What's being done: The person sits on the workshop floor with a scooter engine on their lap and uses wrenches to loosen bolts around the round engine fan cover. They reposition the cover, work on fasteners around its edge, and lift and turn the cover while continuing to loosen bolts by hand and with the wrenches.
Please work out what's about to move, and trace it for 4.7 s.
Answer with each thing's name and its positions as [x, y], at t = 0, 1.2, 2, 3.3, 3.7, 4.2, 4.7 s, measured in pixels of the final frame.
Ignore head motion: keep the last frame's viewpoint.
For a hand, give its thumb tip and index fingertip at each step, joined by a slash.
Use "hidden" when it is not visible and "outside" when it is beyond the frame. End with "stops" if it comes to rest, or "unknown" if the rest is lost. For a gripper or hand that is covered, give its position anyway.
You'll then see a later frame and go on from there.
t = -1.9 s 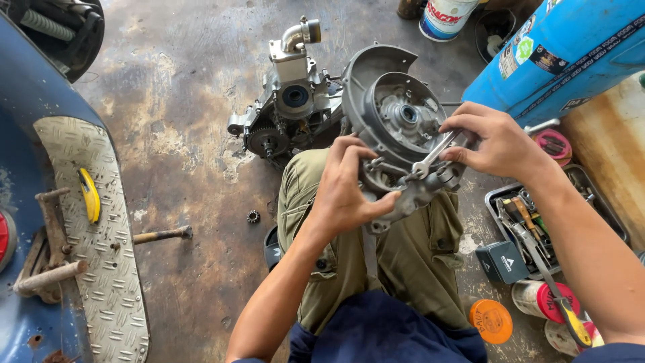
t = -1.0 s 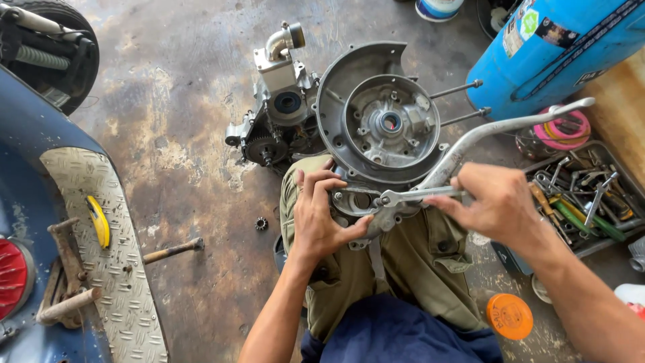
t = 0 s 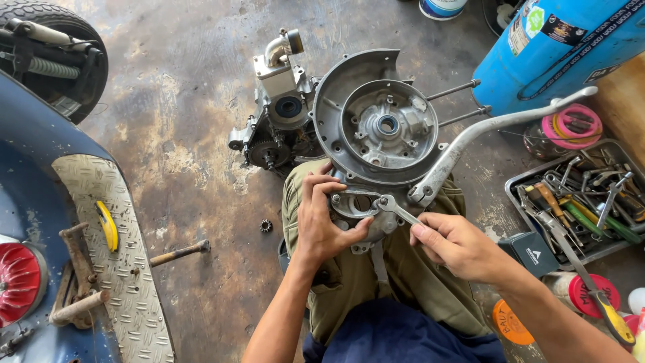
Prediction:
gray metal engine fan cover with kick-start lever: [376, 139] [375, 138] [374, 139] [390, 97] [386, 105] [385, 106] [364, 77]
silver combination wrench: [409, 217] [390, 231] [407, 214] [419, 202] [394, 219] [381, 223] [400, 191]
left hand: [371, 218]/[343, 188] [366, 216]/[339, 187] [364, 215]/[339, 184] [351, 121]/[332, 78] [344, 136]/[324, 87] [342, 145]/[325, 93] [344, 129]/[323, 80]
right hand: [419, 225]/[421, 253] [394, 248]/[387, 265] [422, 223]/[411, 232] [420, 213]/[421, 210] [394, 230]/[386, 242] [376, 228]/[364, 250] [399, 194]/[393, 222]

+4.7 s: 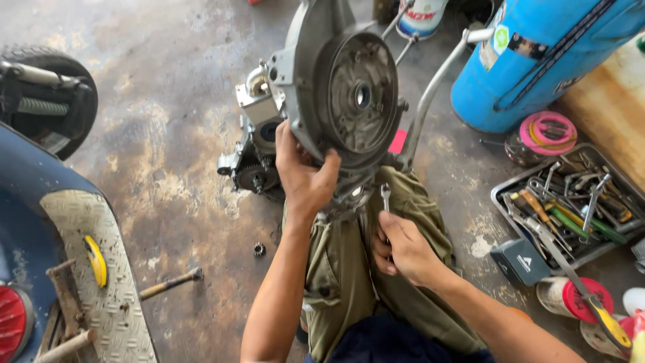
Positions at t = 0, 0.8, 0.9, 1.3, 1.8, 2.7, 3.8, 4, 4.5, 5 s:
gray metal engine fan cover with kick-start lever: [343, 104] [368, 109] [365, 109] [355, 103] [348, 108] [374, 107] [385, 112] [385, 107] [383, 109] [377, 114]
silver combination wrench: [386, 207] [412, 204] [413, 210] [401, 213] [391, 226] [398, 216] [411, 182] [408, 185] [404, 191] [392, 189]
left hand: [328, 151]/[305, 109] [351, 166]/[326, 121] [348, 164]/[322, 122] [341, 162]/[309, 125] [336, 164]/[302, 130] [369, 162]/[335, 121] [378, 179]/[350, 144] [374, 175]/[345, 138] [376, 178]/[350, 142] [376, 173]/[345, 139]
right hand: [385, 210]/[381, 238] [407, 214]/[424, 204] [405, 220]/[416, 208] [399, 231]/[405, 220] [372, 263]/[388, 221] [383, 258]/[374, 275] [427, 122]/[421, 114] [427, 126]/[419, 119] [427, 141]/[418, 137] [409, 162]/[397, 167]

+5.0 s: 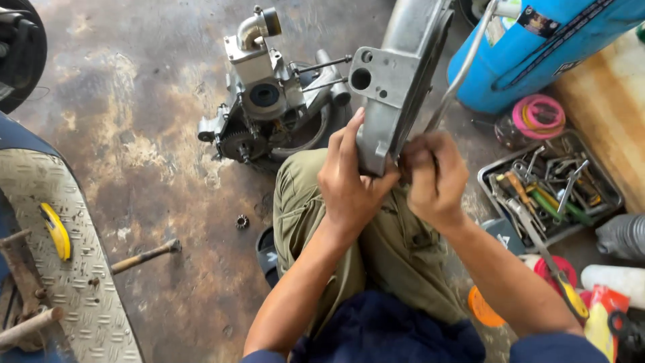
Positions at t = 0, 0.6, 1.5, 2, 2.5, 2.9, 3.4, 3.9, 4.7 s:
gray metal engine fan cover with kick-start lever: [399, 86] [391, 79] [371, 76] [362, 75] [375, 77] [370, 77] [366, 69] [382, 77] [406, 81]
silver combination wrench: [403, 173] [417, 160] [413, 199] [427, 162] [422, 156] [416, 171] [407, 205] [416, 148] [418, 158]
left hand: [388, 154]/[360, 113] [385, 150]/[353, 116] [368, 140]/[328, 103] [351, 145]/[309, 103] [367, 143]/[329, 100] [359, 143]/[319, 102] [364, 137]/[324, 96] [375, 148]/[343, 107] [388, 157]/[371, 107]
right hand: [427, 145]/[410, 149] [437, 116]/[438, 102] [416, 241]/[412, 224] [451, 152]/[448, 149] [438, 133]/[436, 140] [432, 171]/[424, 162] [400, 245]/[392, 224] [436, 101]/[424, 131] [442, 120]/[430, 145]

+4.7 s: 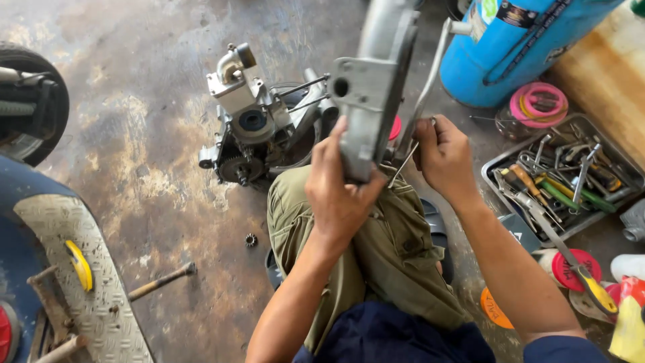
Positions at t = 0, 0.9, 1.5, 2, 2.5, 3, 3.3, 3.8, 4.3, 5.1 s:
gray metal engine fan cover with kick-start lever: [375, 91] [365, 86] [347, 83] [352, 80] [357, 95] [366, 98] [347, 77] [375, 78] [351, 87] [330, 86]
silver combination wrench: [405, 161] [405, 164] [399, 174] [406, 175] [413, 191] [410, 200] [409, 172] [399, 178] [397, 198] [399, 184]
left hand: [371, 165]/[343, 121] [358, 155]/[322, 117] [334, 131]/[293, 88] [368, 118]/[316, 80] [383, 152]/[336, 122] [389, 163]/[346, 120] [366, 122]/[328, 89] [368, 111]/[335, 67] [352, 155]/[324, 125] [317, 137]/[313, 114]
right hand: [422, 121]/[416, 146] [418, 139]/[422, 139] [396, 180]/[410, 172] [411, 178]/[416, 198] [421, 191]/[424, 223] [414, 204]/[416, 233] [413, 183]/[424, 193] [401, 185]/[413, 187] [403, 204]/[401, 229] [406, 198]/[419, 204]

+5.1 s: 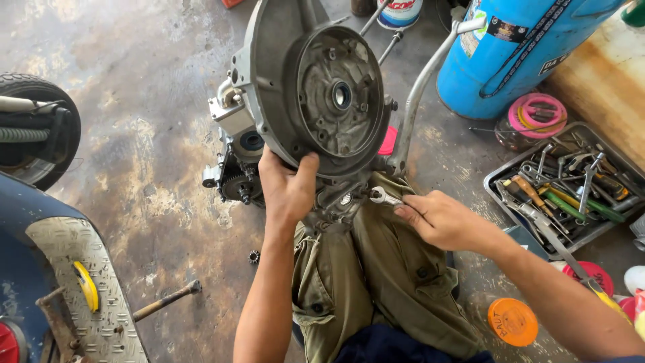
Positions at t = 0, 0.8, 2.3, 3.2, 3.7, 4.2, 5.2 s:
gray metal engine fan cover with kick-start lever: [321, 109] [337, 126] [343, 132] [345, 134] stops
silver combination wrench: [393, 201] [414, 202] [397, 213] [388, 224] [411, 213] [427, 182] [397, 226]
left hand: [310, 157]/[305, 136] [330, 165]/[323, 162] [334, 155]/[330, 152] [328, 161]/[335, 157] [327, 155]/[329, 157] [330, 153]/[332, 154] [331, 151]/[333, 154]
right hand: [401, 214]/[414, 220] [418, 207]/[429, 242] [394, 221]/[384, 241] [388, 232]/[371, 237] [420, 228]/[401, 229] [446, 179]/[446, 187] [399, 275]/[380, 249]

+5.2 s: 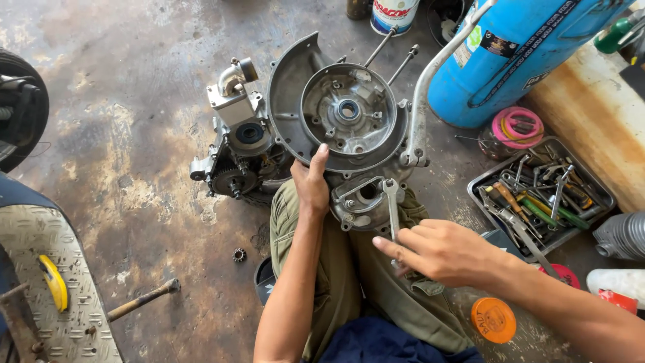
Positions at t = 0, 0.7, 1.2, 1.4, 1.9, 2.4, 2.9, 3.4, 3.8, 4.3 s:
gray metal engine fan cover with kick-start lever: [343, 128] [343, 124] [345, 121] [343, 126] [343, 129] [344, 123] [349, 123] [364, 119] [365, 114] [390, 109]
silver combination wrench: [393, 218] [372, 202] [333, 209] [324, 188] [385, 154] [406, 144] [418, 142] [442, 153] [442, 154] hidden
left hand: [327, 140]/[327, 144] [325, 139]/[326, 145] [328, 138]/[325, 140] [331, 139]/[329, 139] [328, 148]/[326, 143] [333, 143]/[332, 148] [346, 145]/[343, 148] [388, 148]/[364, 148] [389, 152]/[350, 124] [414, 169]/[348, 127]
right hand: [394, 266]/[375, 240] [333, 250]/[341, 227] [326, 230]/[345, 204] [313, 199]/[326, 170] [358, 112]/[381, 121] [396, 101]/[423, 112] [404, 105]/[419, 103] [427, 111]/[436, 110] [430, 106]/[438, 105] [429, 114]/[429, 119]

